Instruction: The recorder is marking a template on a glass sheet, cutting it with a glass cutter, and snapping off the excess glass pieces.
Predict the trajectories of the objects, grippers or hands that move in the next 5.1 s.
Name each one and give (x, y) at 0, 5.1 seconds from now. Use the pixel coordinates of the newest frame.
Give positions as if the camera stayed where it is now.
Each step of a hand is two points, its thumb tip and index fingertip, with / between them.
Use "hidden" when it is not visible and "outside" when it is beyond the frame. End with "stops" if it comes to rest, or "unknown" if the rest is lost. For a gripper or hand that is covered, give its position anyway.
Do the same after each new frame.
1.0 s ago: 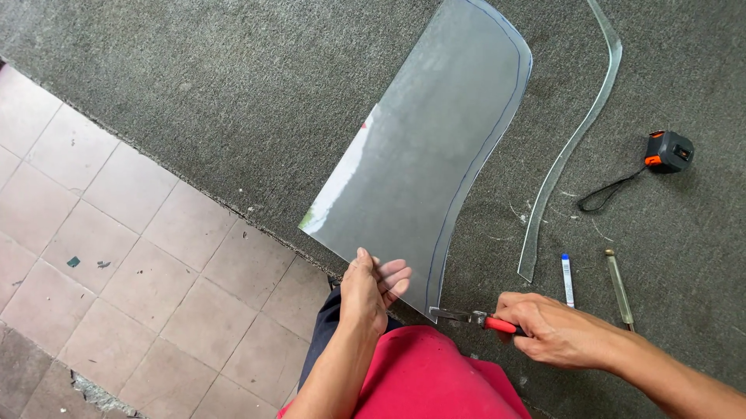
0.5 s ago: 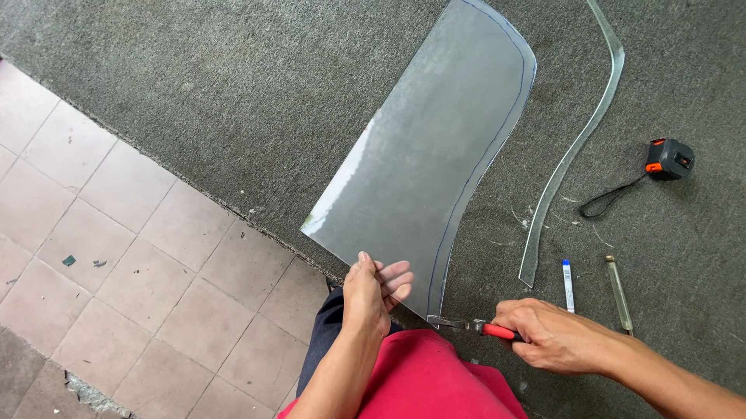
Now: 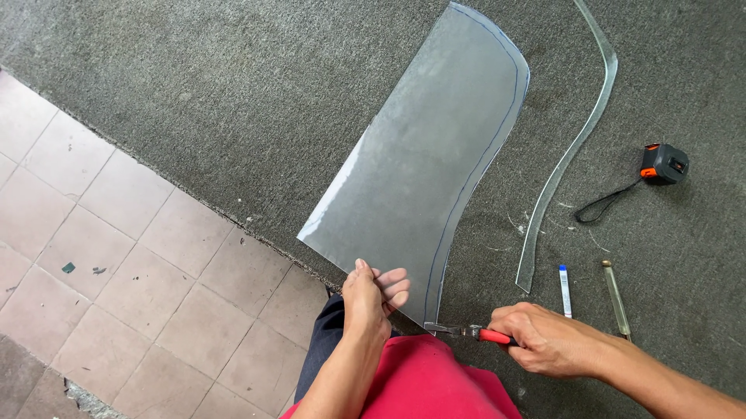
curved glass sheet: (415, 169) (416, 149)
red-handled pliers: (476, 333) (702, 126)
left hand: (357, 262)/(375, 272) (398, 203)/(375, 185)
right hand: (511, 348)/(507, 342) (728, 150)/(721, 137)

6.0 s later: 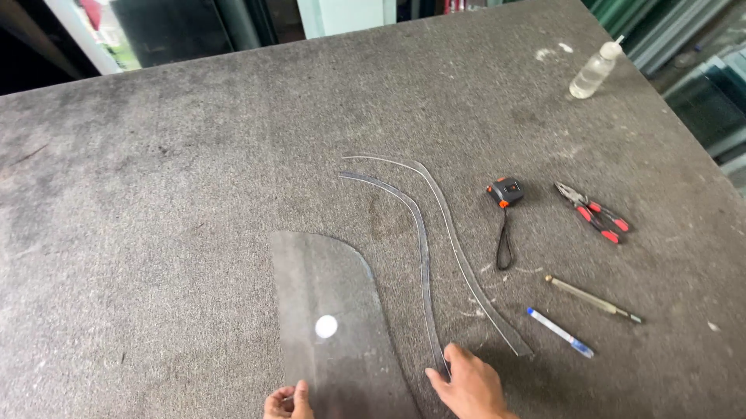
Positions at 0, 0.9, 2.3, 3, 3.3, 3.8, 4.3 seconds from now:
curved glass sheet: (336, 338) (303, 333) (299, 320) (299, 320) (299, 320) (299, 320) (294, 354)
blue-marked curved glass strip: (424, 256) (430, 241) (434, 232) (440, 237) (438, 233) (444, 247) (444, 247)
left hand: (301, 382)/(290, 392) (359, 368)/(346, 358) (443, 250)/(430, 245) (447, 251)/(434, 249) (444, 249)/(431, 245) (439, 253)/(416, 245) (263, 395)/(223, 410)
right hand: (434, 371)/(448, 359) (462, 334)/(474, 330) (503, 340)/(517, 338) (511, 347)/(521, 338) (511, 347)/(521, 335) (516, 349)/(529, 338) (491, 376)/(507, 364)

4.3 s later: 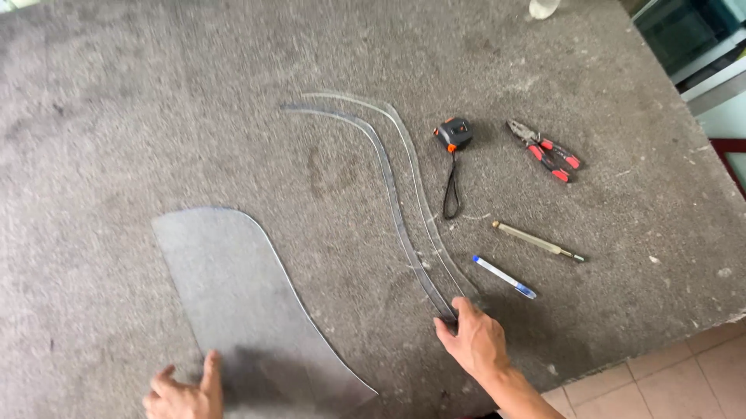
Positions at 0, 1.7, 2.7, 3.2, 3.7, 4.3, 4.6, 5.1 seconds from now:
curved glass sheet: (245, 314) (276, 307) (280, 318) stops
white and blue marker: (504, 276) (500, 278) (341, 388) (243, 375) (140, 244) (145, 249) stops
blue marker cap: (527, 292) hidden hidden (74, 335) (69, 262) (41, 271) stops
left hand: (217, 356)/(174, 375) (248, 343)/(213, 352) unknown
right hand: (440, 319)/(456, 306) (506, 289)/(516, 286) (310, 405)/(317, 404) (223, 357)/(221, 349) (130, 234)/(127, 224) (139, 235)/(141, 230) (139, 238)/(142, 234) (144, 234)/(147, 229)

